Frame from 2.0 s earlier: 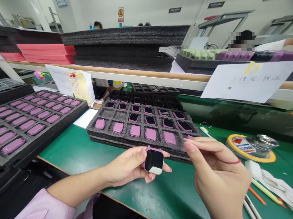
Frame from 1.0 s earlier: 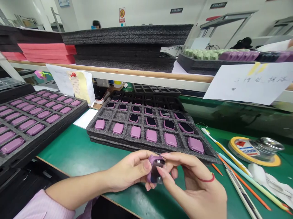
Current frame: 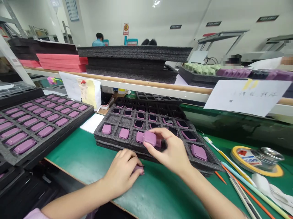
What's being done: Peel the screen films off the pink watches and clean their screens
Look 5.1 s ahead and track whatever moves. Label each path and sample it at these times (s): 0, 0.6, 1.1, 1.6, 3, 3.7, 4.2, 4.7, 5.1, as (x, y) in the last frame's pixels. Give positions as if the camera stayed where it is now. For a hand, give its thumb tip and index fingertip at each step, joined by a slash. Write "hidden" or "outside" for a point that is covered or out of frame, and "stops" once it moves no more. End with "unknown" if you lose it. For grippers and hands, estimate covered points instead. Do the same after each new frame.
pink smartwatch: (150, 139) (125, 121) stops
pink smartwatch: (139, 170) (135, 159) (157, 149) (152, 146) (151, 150) (150, 153) (114, 118) stops
pink smartwatch: (155, 126) (155, 126) (155, 126) (155, 126) (155, 126) (155, 126) (155, 127) (171, 122) (181, 125)
pink smartwatch: (173, 131) (173, 131) (173, 131) (173, 131) (173, 131) (173, 131) (173, 131) (172, 130) (178, 127)
clear screen film: hidden hidden (158, 148) (169, 137) hidden hidden hidden hidden hidden
left hand: (146, 170)/(144, 166) (131, 148)/(144, 153) (153, 135)/(165, 146) (146, 134)/(159, 140) (146, 143)/(156, 144) (144, 134)/(153, 147) (114, 112)/(116, 113) (127, 119)/(130, 120) (144, 127)/(141, 121)
right hand: (144, 140)/(147, 132) (139, 131)/(133, 129) (157, 155)/(162, 149) (169, 142)/(171, 134) (152, 161)/(149, 144) (148, 156)/(151, 140) (156, 129)/(151, 125) (170, 127)/(164, 121) (180, 130)/(174, 122)

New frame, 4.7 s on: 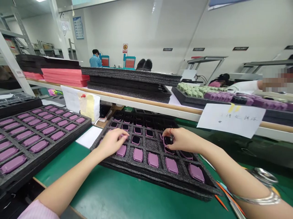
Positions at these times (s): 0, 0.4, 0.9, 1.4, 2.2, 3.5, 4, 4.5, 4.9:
pink smartwatch: (168, 140) (178, 143) (188, 149) (160, 177) (170, 182) (164, 189) (170, 185) (168, 183) (167, 186)
pink smartwatch: (169, 148) (175, 146) (185, 151) (152, 174) (162, 176) (156, 182) (161, 178) (160, 177) (159, 179)
pink smartwatch: (186, 155) (186, 155) (181, 151) (146, 171) (157, 177) (150, 185) (156, 180) (155, 179) (154, 179)
pink smartwatch: (136, 140) (139, 140) (140, 153) (142, 171) (151, 174) (144, 184) (149, 176) (148, 175) (146, 175)
left hand: (125, 135)/(128, 136) (142, 143)/(139, 137) (154, 152)/(148, 156) (148, 153)/(162, 168) (153, 158)/(163, 172) (169, 202)/(169, 178) outside/(150, 148) (170, 200)/(168, 177) (162, 187)/(161, 171)
right hand: (167, 145)/(161, 138) (177, 149)/(171, 140) (193, 155)/(178, 143) (154, 178)/(147, 155) (148, 182)/(157, 150) (169, 167)/(149, 153) (146, 187)/(163, 146) (147, 189)/(157, 152) (147, 184)/(158, 150)

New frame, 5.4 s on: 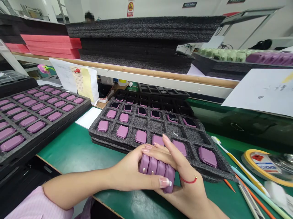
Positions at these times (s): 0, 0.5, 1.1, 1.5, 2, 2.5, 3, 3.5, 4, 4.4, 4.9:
pink smartwatch: (169, 179) (167, 175) (169, 179) (167, 173) (166, 175) (165, 174) (159, 160) (157, 156) (160, 160) (156, 158) (158, 160)
pink smartwatch: (160, 172) (158, 173) (160, 177) (158, 172) (157, 172) (156, 171) (152, 159) (151, 156) (153, 159) (152, 157) (153, 160)
pink smartwatch: (152, 167) (150, 172) (151, 176) (149, 171) (149, 171) (148, 171) (145, 158) (144, 155) (147, 159) (147, 157) (148, 160)
pink smartwatch: (145, 164) (142, 171) (143, 176) (141, 171) (140, 171) (140, 170) (138, 158) (138, 155) (141, 159) (141, 158) (142, 160)
small white wipe: (276, 193) (276, 193) (276, 193) (276, 193) (276, 193) (276, 193) (276, 193) (287, 189) (179, 166) (168, 162) (170, 166)
left hand: (172, 189)/(168, 157) (169, 194)/(167, 161) (166, 192)/(170, 166) (170, 202)/(172, 166) (171, 211)/(168, 166) (170, 205)/(171, 165) (162, 173)/(159, 152) (159, 166)/(156, 148) (161, 173)/(157, 152) (161, 171)/(157, 152) (158, 169)/(158, 151)
right hand: (146, 172)/(163, 136) (194, 152)/(176, 128) (171, 155)/(148, 139) (153, 179)/(153, 139) (148, 186)/(149, 146) (145, 183)/(145, 151) outside/(276, 143) (276, 179)/(281, 186) (169, 158)/(166, 159) (163, 158)/(158, 156) (165, 159)/(158, 158)

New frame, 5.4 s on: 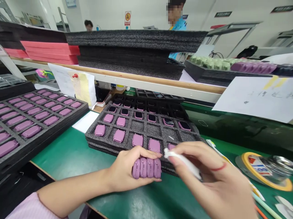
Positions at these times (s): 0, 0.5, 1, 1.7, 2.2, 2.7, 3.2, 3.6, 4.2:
pink smartwatch: (157, 168) (159, 178) (157, 178) (160, 178) (161, 176) (167, 178) (164, 179) (159, 176) (154, 167)
pink smartwatch: (150, 168) (150, 177) (151, 177) (153, 177) (155, 175) (160, 176) (157, 175) (152, 173) (144, 166)
pink smartwatch: (143, 167) (142, 176) (144, 176) (146, 177) (147, 176) (152, 172) (149, 172) (145, 172) (138, 165)
pink smartwatch: (136, 168) (134, 177) (136, 177) (138, 178) (139, 181) (143, 169) (142, 169) (137, 171) (132, 164)
small white wipe: (183, 163) (166, 192) stops
left hand: (159, 182)/(153, 159) (161, 199)/(159, 167) (159, 192)/(157, 150) (166, 196)/(164, 161) (164, 204)/(166, 158) (170, 210)/(172, 170) (170, 212)/(169, 175) (164, 198)/(161, 166) (147, 159)/(161, 164)
right hand: (172, 154)/(171, 154) (163, 164)/(152, 163) (152, 161)/(141, 159) (159, 166)/(144, 146) (137, 186)/(148, 140) (142, 182)/(161, 137) (141, 180)/(157, 137) (179, 177)/(171, 139) (156, 172)/(160, 174)

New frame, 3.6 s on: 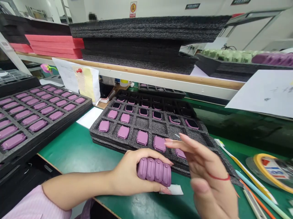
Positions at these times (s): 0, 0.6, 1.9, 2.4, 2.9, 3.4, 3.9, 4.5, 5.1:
pink smartwatch: (167, 175) (162, 165) (162, 173) (164, 173) (182, 148) (188, 120) (203, 121) (198, 137) (198, 137)
pink smartwatch: (158, 171) (151, 164) (149, 167) (147, 165) (156, 169) (156, 169) (151, 167) (151, 167) (153, 166)
pink smartwatch: (151, 169) (144, 162) (142, 166) (142, 164) (146, 167) (145, 166) (142, 164) stops
pink smartwatch: (142, 168) (138, 161) (136, 165) (137, 164) (139, 166) (138, 165) (135, 163) (136, 167) (137, 167)
clear screen film: hidden hidden hidden hidden hidden hidden hidden (152, 166) (181, 149)
left hand: (171, 197)/(168, 164) (154, 157)/(168, 162) (150, 158)/(166, 160) (152, 153)/(164, 162) (156, 158)/(166, 161) (161, 163)/(163, 161) (156, 158)/(161, 161) (149, 143)/(159, 167) (150, 144)/(165, 161)
right hand: (190, 177)/(181, 136) (163, 170)/(168, 173) unknown

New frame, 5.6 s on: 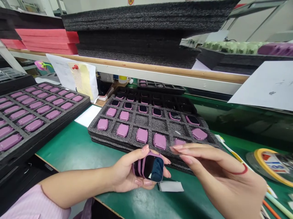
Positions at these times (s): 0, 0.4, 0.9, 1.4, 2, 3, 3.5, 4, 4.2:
pink smartwatch: (153, 168) (152, 171) (157, 170) (154, 166) (175, 128) stops
pink smartwatch: (141, 166) (140, 170) (146, 162) (140, 164) (152, 167) (153, 167) (153, 169) (151, 167) (157, 176)
pink smartwatch: (136, 167) (135, 172) (138, 162) (135, 165) (141, 169) (140, 168) (140, 169) (140, 170) (143, 166)
clear screen film: hidden hidden hidden hidden (153, 167) (153, 167) (173, 156) hidden hidden
left hand: (150, 143)/(167, 162) (149, 145)/(165, 163) (153, 148)/(158, 168) (151, 145)/(162, 164) (156, 148)/(163, 165) (149, 141)/(167, 165) (149, 142)/(167, 167) (150, 144)/(158, 167) (155, 150)/(156, 165)

